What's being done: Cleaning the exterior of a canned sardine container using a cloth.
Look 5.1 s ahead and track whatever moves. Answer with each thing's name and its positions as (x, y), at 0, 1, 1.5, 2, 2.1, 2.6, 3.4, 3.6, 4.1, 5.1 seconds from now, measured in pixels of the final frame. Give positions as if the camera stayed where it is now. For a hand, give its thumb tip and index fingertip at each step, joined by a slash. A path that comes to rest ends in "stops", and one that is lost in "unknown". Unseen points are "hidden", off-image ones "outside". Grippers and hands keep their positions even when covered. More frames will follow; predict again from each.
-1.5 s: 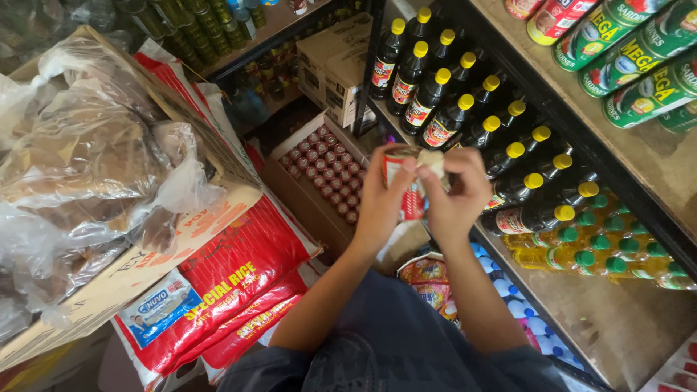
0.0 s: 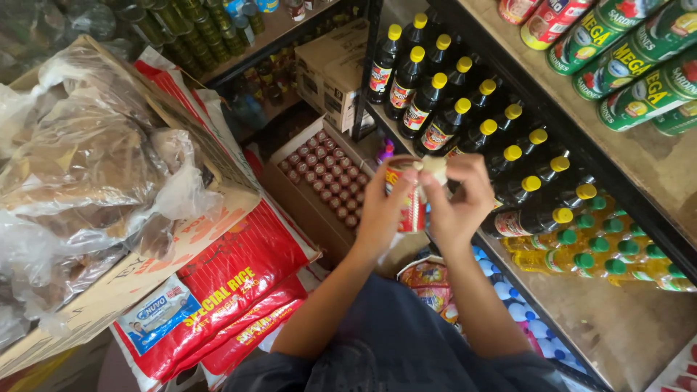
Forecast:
red Mega sardine can: (405, 196) (395, 175) (390, 153) (385, 145) (396, 149) (402, 162) (403, 160) (398, 160) (389, 162) (401, 173)
small white cloth: (433, 169) (418, 170) (411, 160) (408, 161) (421, 143) (426, 143) (429, 144) (424, 156) (415, 183) (423, 179)
left hand: (415, 171)/(415, 158) (401, 145)/(399, 136) (391, 124)/(390, 118) (386, 116)/(385, 114) (397, 123)/(399, 121) (400, 131)/(407, 136) (400, 129)/(404, 126) (406, 135)/(405, 131) (393, 138)/(393, 133) (422, 182)/(406, 151)
right hand: (421, 173)/(435, 170) (405, 175)/(422, 172) (401, 163)/(418, 161) (397, 165)/(413, 160) (410, 145)/(423, 144) (420, 143)/(426, 143) (417, 148)/(429, 148) (413, 160)/(428, 159) (401, 187)/(418, 182) (422, 185)/(418, 178)

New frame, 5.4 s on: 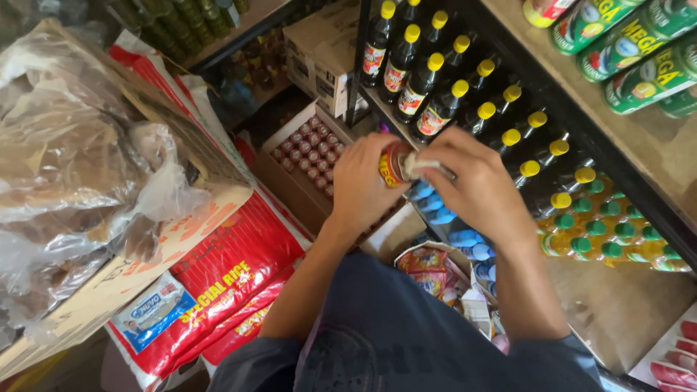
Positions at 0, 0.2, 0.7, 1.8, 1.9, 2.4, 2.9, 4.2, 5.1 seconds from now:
small white cloth: (419, 166) (416, 165) (402, 164) (406, 172) (408, 168) (400, 160) (410, 154) (404, 161) (402, 154)
right hand: (419, 164)/(415, 157) (418, 167)/(414, 157) (393, 171)/(393, 169) (404, 169)/(402, 167) (406, 167)/(407, 164) (401, 161)/(397, 163) (409, 150)/(410, 148) (402, 171)/(401, 165) (407, 159)/(404, 158)

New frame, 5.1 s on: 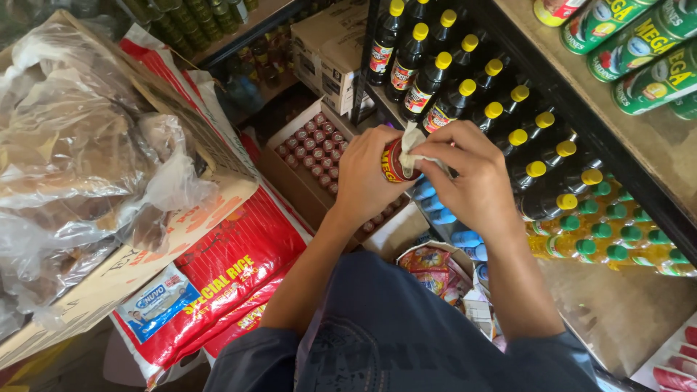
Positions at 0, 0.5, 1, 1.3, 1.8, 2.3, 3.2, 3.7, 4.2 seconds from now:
red Mega sardine can: (394, 161) (391, 158) (392, 156) (397, 158) (391, 157) (386, 143) (383, 144) (388, 137) (382, 142)
small white cloth: (412, 149) (414, 155) (418, 149) (424, 160) (426, 156) (414, 151) (397, 163) (393, 156) (403, 155)
left hand: (423, 166)/(403, 141) (426, 165)/(399, 135) (414, 167)/(394, 134) (422, 169)/(401, 138) (417, 173)/(395, 134) (378, 126)/(392, 125) (369, 121)/(402, 130) (380, 120)/(410, 129) (365, 118)/(393, 127)
right hand: (416, 154)/(413, 154) (417, 167)/(413, 164) (426, 164)/(417, 159) (433, 165)/(427, 165) (426, 163)/(423, 163) (419, 150)/(422, 152) (396, 169)/(390, 169) (395, 164)/(390, 162) (410, 162)/(402, 161)

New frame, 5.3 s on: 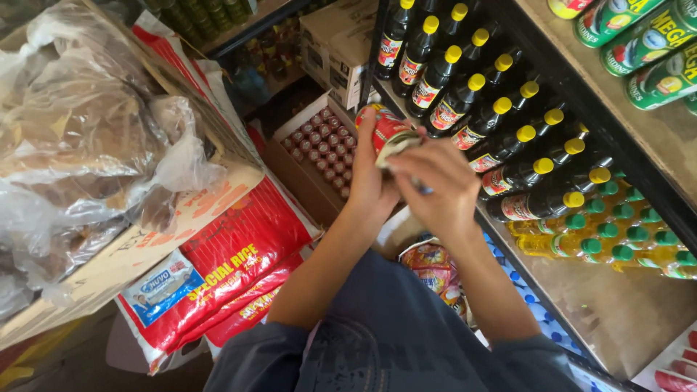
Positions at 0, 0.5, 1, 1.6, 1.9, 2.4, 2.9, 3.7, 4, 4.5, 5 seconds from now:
red Mega sardine can: (388, 133) (389, 132) (386, 140) (387, 139) (383, 138) (381, 137) (375, 147) (374, 144) (382, 147) (380, 166) (378, 161)
small white cloth: (392, 154) (395, 154) (413, 148) (419, 141) (410, 147) (393, 159) (393, 147) (385, 168) (407, 164) (411, 186) (414, 173)
left hand: (372, 113)/(408, 122) (378, 118)/(408, 125) (371, 118)/(397, 125) (374, 116)/(399, 123) (368, 118)/(396, 125) (370, 120)/(401, 127) (356, 131)/(387, 134) (355, 126)/(393, 132) (379, 139)/(412, 143) (366, 147)/(396, 150) (375, 146)/(390, 151)
right hand: (396, 160)/(387, 163) (398, 158)/(391, 159) (413, 148)/(409, 147) (416, 144)/(414, 146) (411, 152)/(404, 155) (391, 162)/(389, 167) (389, 149)/(386, 157) (381, 175)/(382, 183) (405, 177)/(403, 184) (414, 194)/(414, 203) (412, 177)/(416, 176)

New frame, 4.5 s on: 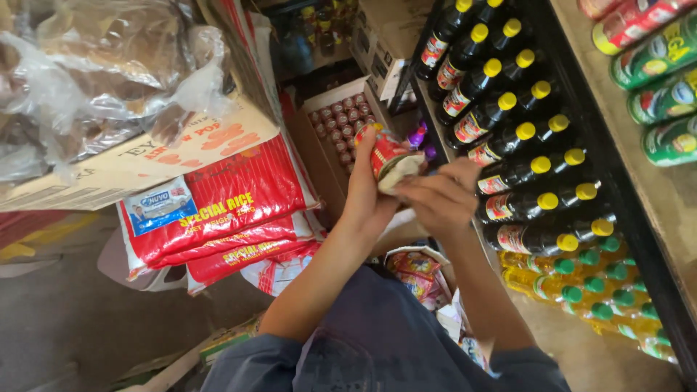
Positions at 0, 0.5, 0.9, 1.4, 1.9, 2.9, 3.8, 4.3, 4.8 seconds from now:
red Mega sardine can: (386, 155) (385, 150) (405, 137) (412, 175) (421, 179) (401, 155) hidden hidden hidden
small white cloth: (401, 173) (408, 162) (430, 182) hidden hidden hidden (400, 158) (414, 176) (471, 161)
left hand: (373, 127)/(402, 141) (382, 130)/(397, 141) (430, 155)/(407, 110) (433, 186)/(417, 148) (416, 187)/(403, 172) (416, 188)/(403, 170) (392, 161)/(383, 153) (410, 183)/(409, 168) (467, 178)/(470, 152)
right hand: (401, 182)/(399, 190) (404, 166)/(409, 166) (431, 150)/(419, 177) (408, 192)/(418, 164) (415, 183)/(427, 156) (399, 178)/(413, 149) (405, 162)/(404, 141) (415, 182)/(422, 166) (461, 169)/(472, 162)

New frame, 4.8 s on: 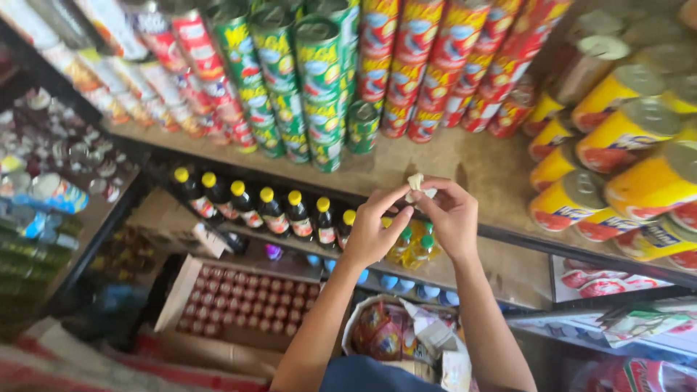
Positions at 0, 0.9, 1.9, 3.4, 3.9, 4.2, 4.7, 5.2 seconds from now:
small white cloth: (417, 188) (403, 265) (463, 183) (450, 169) (462, 169) (458, 196) (466, 196) (448, 185)
red Mega sardine can: (460, 30) (401, 151) (429, 147) (429, 182) (445, 197) (447, 206) (453, 232) (436, 202)
left hand: (414, 209)/(413, 183) (414, 159)/(402, 137) (428, 149)/(406, 119) (449, 181)/(425, 152) (436, 174)/(439, 170) (443, 183)/(442, 175) (441, 200)/(451, 199) (426, 171)/(436, 175)
right hand: (411, 195)/(421, 186) (400, 266)/(401, 264) (466, 187)/(475, 184) (453, 182)/(450, 170) (466, 174)/(459, 174) (464, 203)/(453, 207) (466, 205)/(463, 202) (449, 197)/(447, 197)

